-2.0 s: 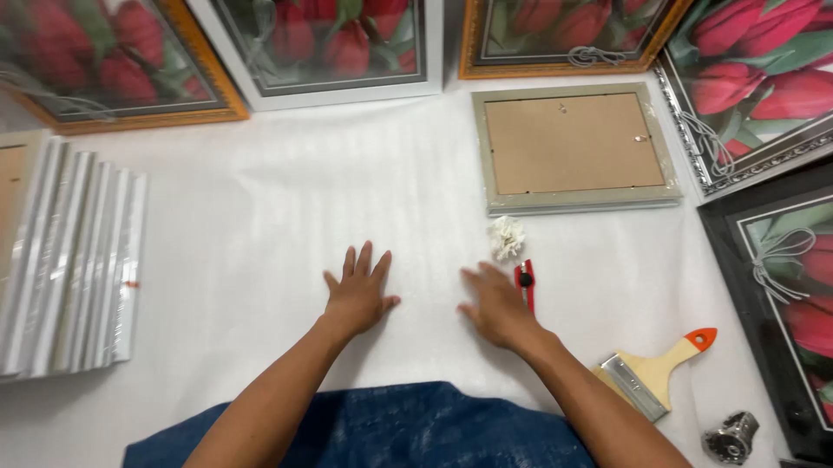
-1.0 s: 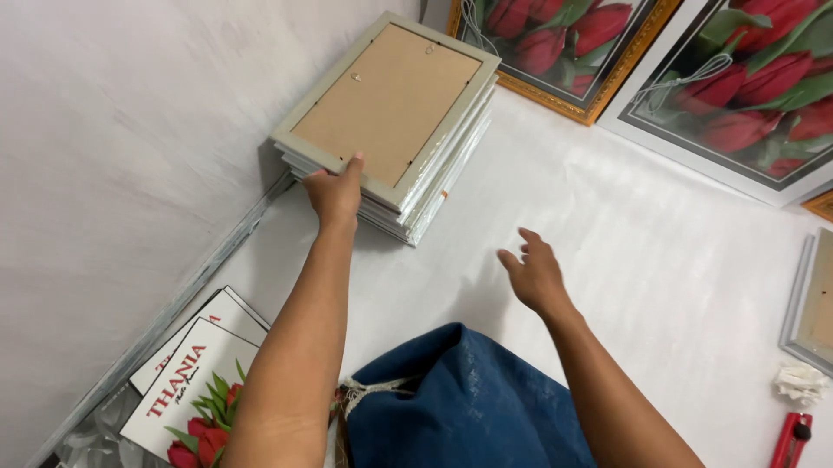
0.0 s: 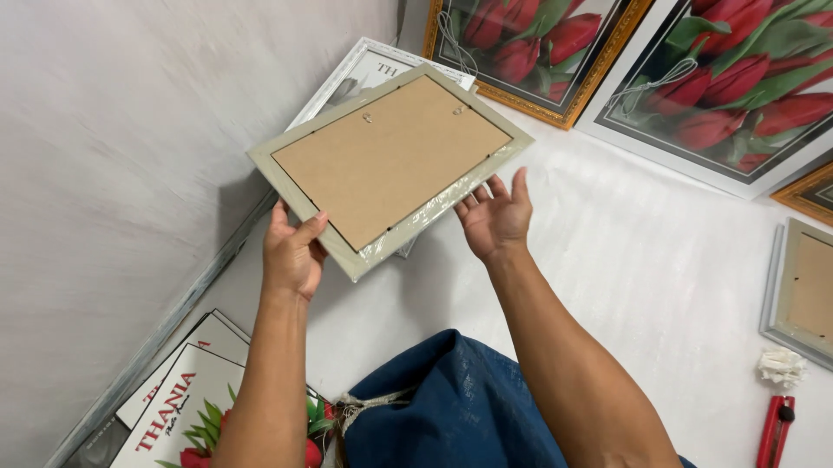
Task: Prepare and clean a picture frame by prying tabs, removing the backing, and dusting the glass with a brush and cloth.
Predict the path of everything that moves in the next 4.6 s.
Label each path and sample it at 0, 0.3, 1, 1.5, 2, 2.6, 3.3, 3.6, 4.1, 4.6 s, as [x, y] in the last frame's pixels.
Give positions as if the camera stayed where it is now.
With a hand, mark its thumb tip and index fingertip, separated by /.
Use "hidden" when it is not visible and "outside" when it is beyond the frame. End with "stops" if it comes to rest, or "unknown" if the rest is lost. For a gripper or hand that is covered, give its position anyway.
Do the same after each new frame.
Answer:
gray-beige picture frame: [391, 162] [526, 215] [648, 379] stops
brown backing board: [391, 162] [526, 215] [648, 379] stops
red utility knife: [776, 433] [776, 433] [776, 433] [776, 433] [776, 433] [776, 433] [776, 433] [776, 433] [811, 465] [712, 352]
left hand: [324, 216]/[289, 188] [428, 238]/[410, 192] [544, 339]/[538, 301] [549, 346]/[541, 307] [553, 351]/[542, 320] [552, 349]/[539, 330] [551, 356]/[539, 335] [551, 357]/[540, 338] [557, 345]/[542, 336] [549, 335]/[536, 332]
right hand: [529, 167]/[486, 166] [697, 268]/[633, 243] outside/[737, 457] [726, 465]/[730, 460] [722, 443]/[739, 439] [738, 446]/[754, 420] [740, 449]/[757, 423] [742, 449]/[757, 421] outside [657, 342]/[665, 330]

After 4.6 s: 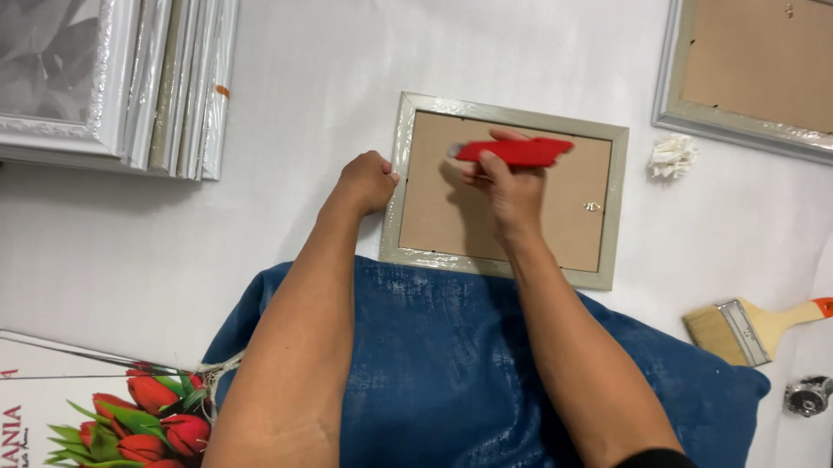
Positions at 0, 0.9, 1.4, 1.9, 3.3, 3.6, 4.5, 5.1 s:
red utility knife: [513, 152] [455, 138] [450, 194] [442, 231] [427, 149] [447, 152] [522, 167] [578, 171]
right hand: [483, 152]/[497, 131] [427, 141]/[440, 119] [425, 198]/[439, 174] [421, 242]/[422, 220] [406, 159]/[411, 126] [423, 160]/[432, 127] [496, 171]/[506, 140] [550, 176]/[564, 148]

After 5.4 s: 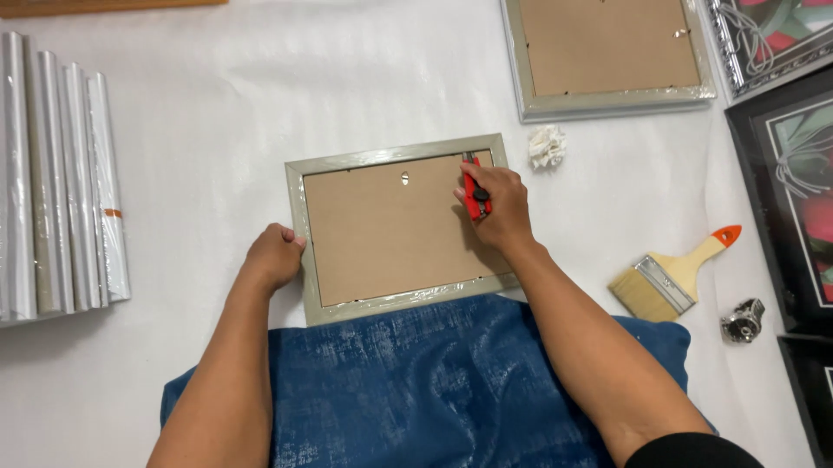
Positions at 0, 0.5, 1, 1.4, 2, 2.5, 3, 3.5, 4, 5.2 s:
red utility knife: [475, 187] [490, 175] [500, 158] [511, 172] [518, 211] [523, 221] [524, 241] [459, 257] [341, 269] [493, 219]
right hand: [454, 191]/[461, 166] [473, 169]/[478, 156] [487, 161]/[488, 153] [500, 179]/[503, 173] [503, 213]/[504, 204] [509, 222]/[507, 212] [514, 248]/[515, 248] [441, 261]/[439, 252] [325, 281]/[338, 281] [484, 237]/[486, 240]

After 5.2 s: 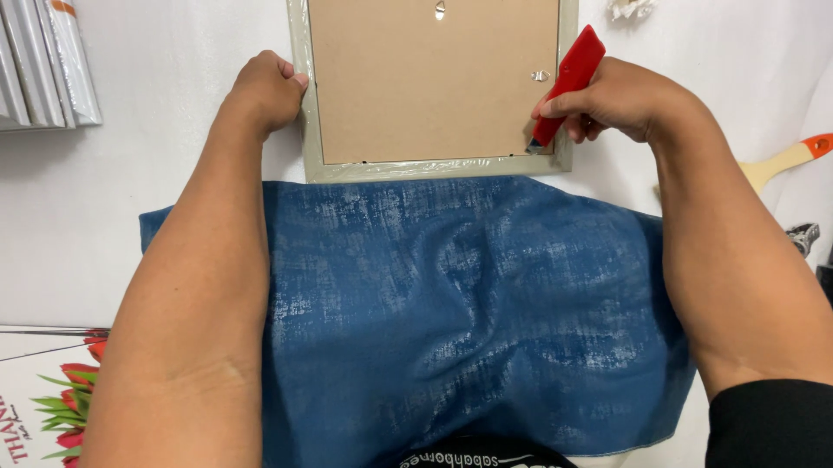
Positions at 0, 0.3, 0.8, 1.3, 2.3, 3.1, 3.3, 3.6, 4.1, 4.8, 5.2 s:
red utility knife: [568, 88] [554, 97] [729, 2] [648, 101] stops
left hand: [298, 79]/[292, 86] [298, 78]/[293, 85] [295, 69]/[290, 77] [300, 71]/[290, 75] [304, 87]/[281, 68] outside outside outside outside [293, 64]/[293, 64] [294, 70]/[290, 68]
right hand: [545, 114]/[545, 120] [547, 121]/[572, 123] [709, 49]/[706, 28] [634, 95]/[691, 82] [543, 83]/[579, 62] outside outside outside outside [573, 73]/[571, 76] [564, 78]/[565, 80]

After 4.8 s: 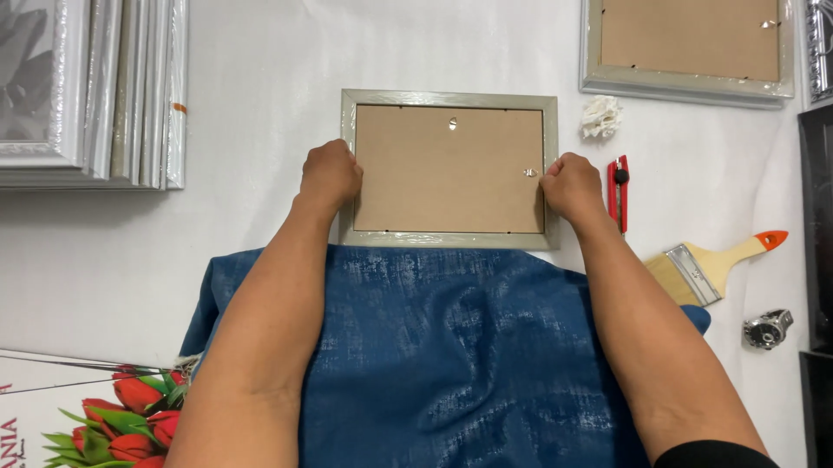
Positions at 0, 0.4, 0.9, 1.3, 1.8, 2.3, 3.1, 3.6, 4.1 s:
left hand: [350, 169]/[349, 169] [349, 173]/[345, 172] [352, 173]/[348, 172] [383, 230]/[381, 225] [382, 224]/[387, 226] [389, 230]/[386, 229] [389, 239]/[390, 239] [410, 106]/[406, 108] [401, 109]/[401, 110]
right hand: [552, 180]/[550, 182] [544, 183]/[546, 184] [546, 183]/[546, 187] [516, 243]/[513, 233] [508, 254]/[511, 246] [503, 244]/[510, 243] [501, 136]/[517, 136] [524, 233]/[524, 233] [514, 233]/[516, 235]

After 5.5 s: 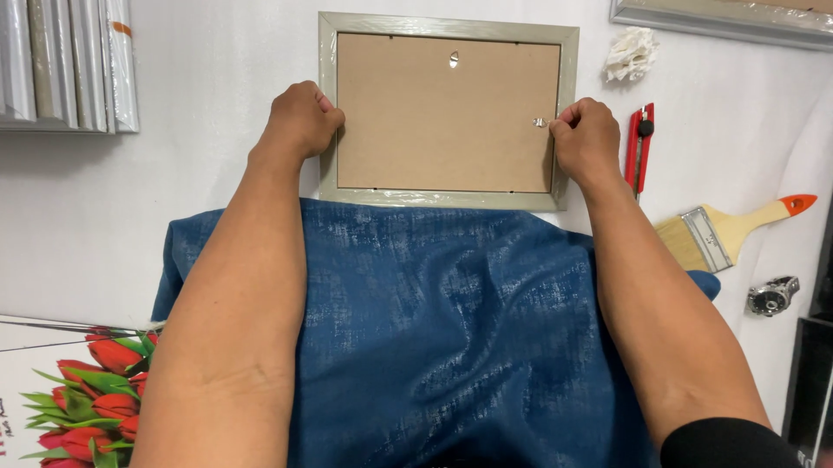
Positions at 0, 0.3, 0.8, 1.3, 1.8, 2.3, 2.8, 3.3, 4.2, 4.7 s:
brown backing board: [446, 113] [446, 113] [454, 120] [464, 109] [482, 93] [561, 142] [676, 284] [768, 407] outside [752, 467]
left hand: [329, 119]/[327, 122] [331, 129]/[327, 131] [332, 117]/[334, 127] [336, 119]/[334, 121] [347, 61]/[355, 67] [416, 77]/[425, 83] [614, 190]/[589, 179] [815, 318]/[793, 324] [746, 415]/[762, 401] [736, 399]/[764, 377]
right hand: [558, 126]/[562, 129] [560, 129]/[563, 136] [562, 122]/[556, 134] [583, 97]/[576, 95] [629, 99]/[612, 91] [740, 188]/[717, 173] [826, 395]/[804, 375] outside outside outside

